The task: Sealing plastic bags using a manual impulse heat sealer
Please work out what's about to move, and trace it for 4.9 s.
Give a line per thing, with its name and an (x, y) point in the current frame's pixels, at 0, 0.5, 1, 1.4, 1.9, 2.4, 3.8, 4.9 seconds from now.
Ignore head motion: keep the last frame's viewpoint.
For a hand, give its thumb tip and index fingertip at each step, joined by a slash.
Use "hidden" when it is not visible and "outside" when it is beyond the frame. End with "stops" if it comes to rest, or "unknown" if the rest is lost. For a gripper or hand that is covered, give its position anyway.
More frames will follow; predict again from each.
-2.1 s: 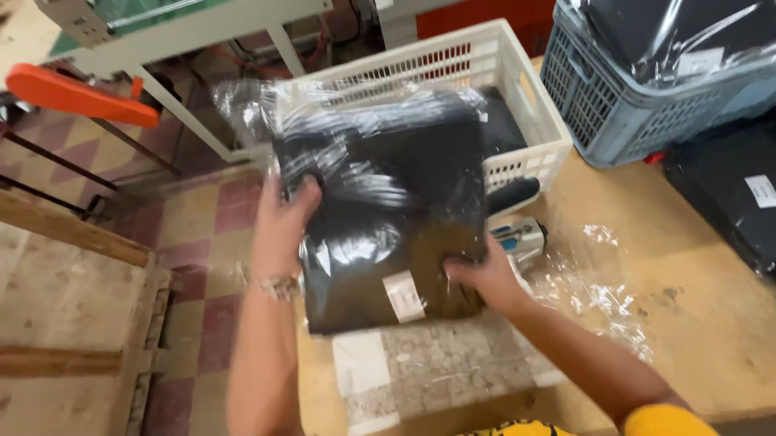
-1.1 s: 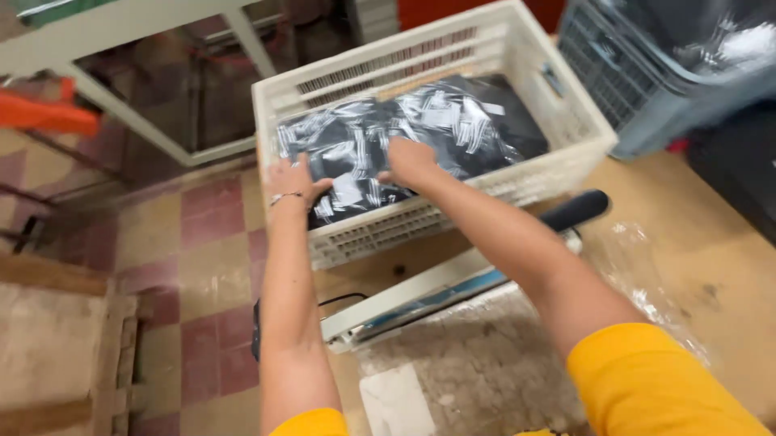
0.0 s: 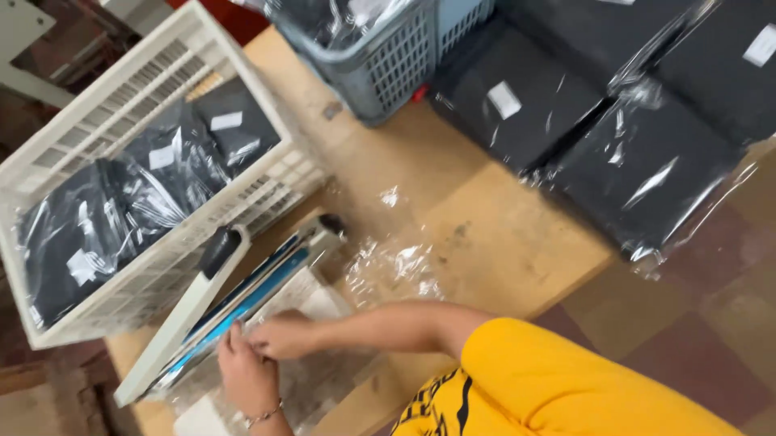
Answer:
black packet in clear plastic bag: (645, 172) (645, 172) (645, 172) (616, 184) (625, 165) (484, 135) (280, 402) (308, 389)
clear plastic offcut strip: (249, 339) (426, 242) (401, 191) stops
left hand: (260, 353)/(236, 320) (395, 247)/(399, 241) (477, 172)/(479, 161) (548, 166)/(546, 157) (578, 142)/(555, 102) (534, 222)/(485, 212) (158, 378)/(165, 372) (171, 356)/(175, 355)
right hand: (260, 348)/(270, 352) (526, 211)/(533, 202) (642, 211)/(678, 217) (615, 87)/(627, 83) (564, 53)/(576, 65) outside/(511, 24) (241, 345)/(242, 314) (247, 249)/(254, 249)

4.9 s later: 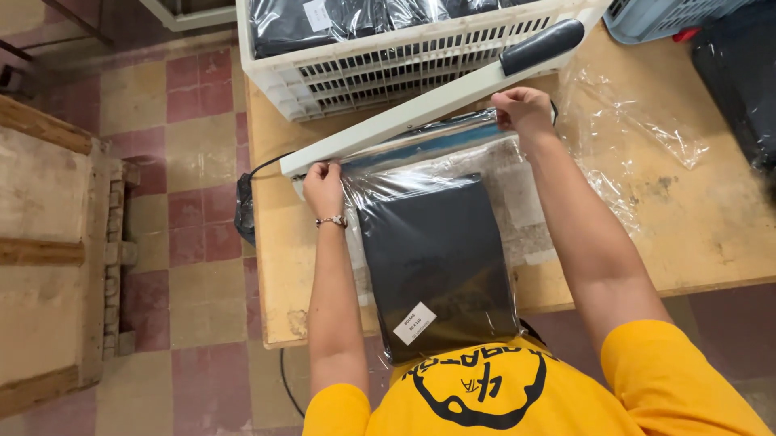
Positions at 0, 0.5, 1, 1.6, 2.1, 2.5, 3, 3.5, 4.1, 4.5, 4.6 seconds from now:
black packet in clear plastic bag: (436, 264) (437, 264) (437, 262) (432, 246) (431, 239) (433, 242) (435, 246) (434, 246) (441, 248) stops
left hand: (335, 166)/(336, 168) (308, 178)/(333, 183) (347, 192)/(343, 194) (336, 173)/(334, 182) (335, 175)/(333, 182) (346, 187)/(348, 174) (341, 183)/(333, 181) (328, 179)/(324, 183) (356, 151)/(332, 153) (337, 150)/(334, 146) (333, 143)/(333, 142)
right hand: (492, 95)/(494, 99) (492, 114)/(493, 130) (485, 138)/(493, 142) (480, 125)/(486, 127) (480, 121)/(484, 119) (486, 126)/(487, 123) (490, 121)/(481, 120) (477, 120)/(477, 121) (468, 100)/(467, 96) (474, 107)/(470, 96) (476, 104)/(473, 94)

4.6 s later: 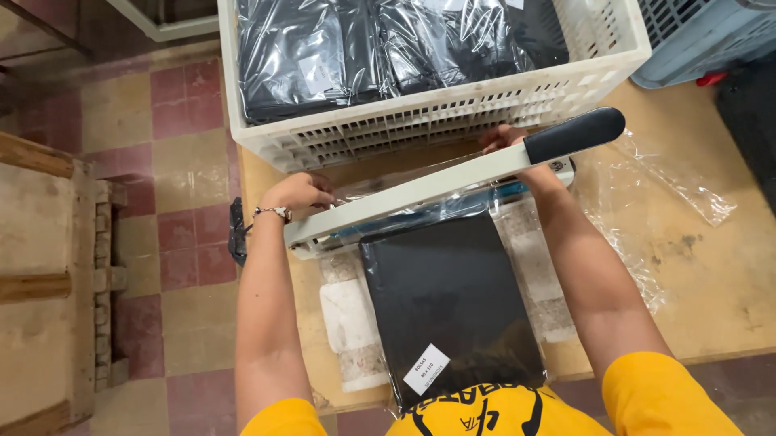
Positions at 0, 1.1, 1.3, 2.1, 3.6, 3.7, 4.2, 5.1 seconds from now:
black packet in clear plastic bag: (449, 305) (448, 299) (445, 297) (448, 303) (436, 299) (436, 300) (436, 297) (437, 288)
manual impulse heat sealer: (439, 194) (440, 196) (429, 198) (435, 196) (430, 191) (428, 194) (420, 200) (417, 191)
left hand: (334, 201)/(334, 198) (342, 262)/(341, 275) (350, 255)/(349, 264) (379, 255)/(371, 248) (337, 240)/(338, 253) (339, 240)/(338, 248) (354, 265)/(352, 270) (377, 387)/(384, 387)
right hand: (484, 148)/(481, 136) (473, 144)/(497, 144) (473, 159)/(495, 157) (476, 159)/(480, 145) (452, 154)/(482, 152) (458, 159)/(487, 159) (455, 177)/(470, 164) (456, 174)/(476, 163)

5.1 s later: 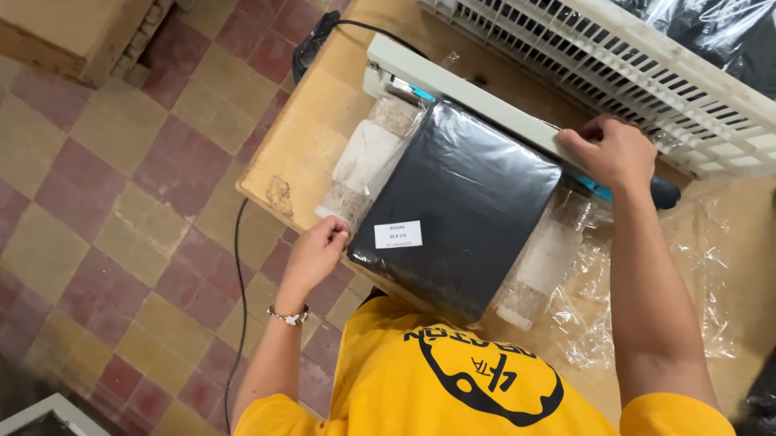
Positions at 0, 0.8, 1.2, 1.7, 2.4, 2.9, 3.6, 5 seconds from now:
black packet in clear plastic bag: (455, 208) (450, 216) (454, 216) (445, 215) (447, 213) (452, 218) (448, 219) (440, 257)
manual impulse heat sealer: (509, 121) (476, 126) (473, 125) (472, 123) (471, 124) (474, 128) (487, 122) (488, 113)
left hand: (342, 236)/(347, 242) (440, 194)/(393, 181) (463, 202)/(413, 190) (443, 199)/(410, 184) (437, 189)/(423, 179) (440, 186)/(425, 178) (438, 186)/(425, 177) (395, 261)/(400, 216)
right hand: (560, 132)/(582, 141) (551, 134)/(572, 138) (551, 132)/(572, 139) (547, 131)/(568, 137) (549, 129)/(569, 136) (551, 129)/(571, 137) (549, 130)/(569, 138) (516, 162)/(524, 135)

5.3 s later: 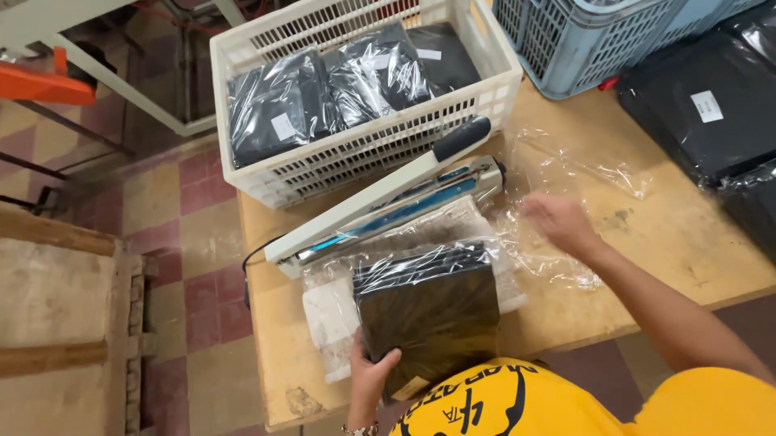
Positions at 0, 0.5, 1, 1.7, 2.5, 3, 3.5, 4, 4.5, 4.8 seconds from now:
black packet in clear plastic bag: (427, 317) (420, 297) outside (414, 75) (442, 59) stops
black packet in clear plastic bag: (701, 107) (701, 107) (701, 107) (701, 107) (701, 107) (695, 116) (712, 92) (674, 126) (635, 159) (479, 282)
left hand: (398, 347)/(377, 324) (385, 337)/(357, 313) outside (393, 54)/(385, 64) (661, 129)/(625, 144) (699, 98)/(652, 122) (762, 57)/(722, 49) (694, 96)/(678, 85) (690, 117)/(692, 104) (544, 222)/(540, 221)
right hand: (522, 205)/(520, 211) (490, 310)/(484, 280) (461, 29)/outside (691, 194)/(708, 186) (721, 144)/(748, 135) (756, 138)/(762, 133) (767, 113)/outside (698, 104)/(687, 130) (710, 163)/outside (559, 272)/(540, 233)

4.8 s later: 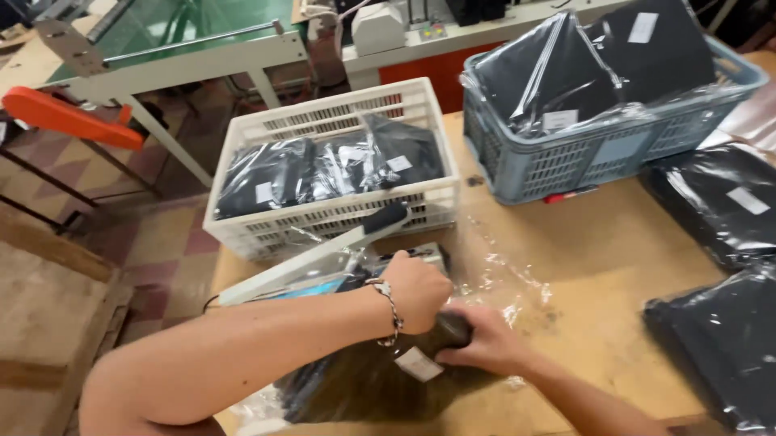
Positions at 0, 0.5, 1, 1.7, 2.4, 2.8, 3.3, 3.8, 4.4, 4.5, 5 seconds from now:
black packet in clear plastic bag: (376, 357) (322, 378) (322, 397) (329, 394) (334, 397) (321, 390) (318, 388) (319, 386) (330, 390) stops
clear plastic offcut strip: hidden (304, 272) (329, 269) (463, 234) (541, 321) stops
left hand: (428, 309)/(430, 307) (268, 355)/(254, 342) (287, 374)/(263, 361) (282, 345)/(263, 345) (265, 311)/(264, 311) (227, 299)/(233, 309) (249, 325)/(257, 317) (238, 304)/(247, 317) (266, 325)/(263, 325) (272, 315)/(269, 313) (272, 322)/(271, 323)
right hand: (441, 358)/(434, 319) (375, 377)/(387, 365) (327, 278)/(337, 288) (474, 242)/(471, 251) (362, 292)/(374, 291) (365, 261)/(378, 259) (350, 267)/(353, 270) (357, 275)/(365, 276) (372, 277)/(374, 281) (384, 272)/(383, 275) (372, 278)/(376, 281)

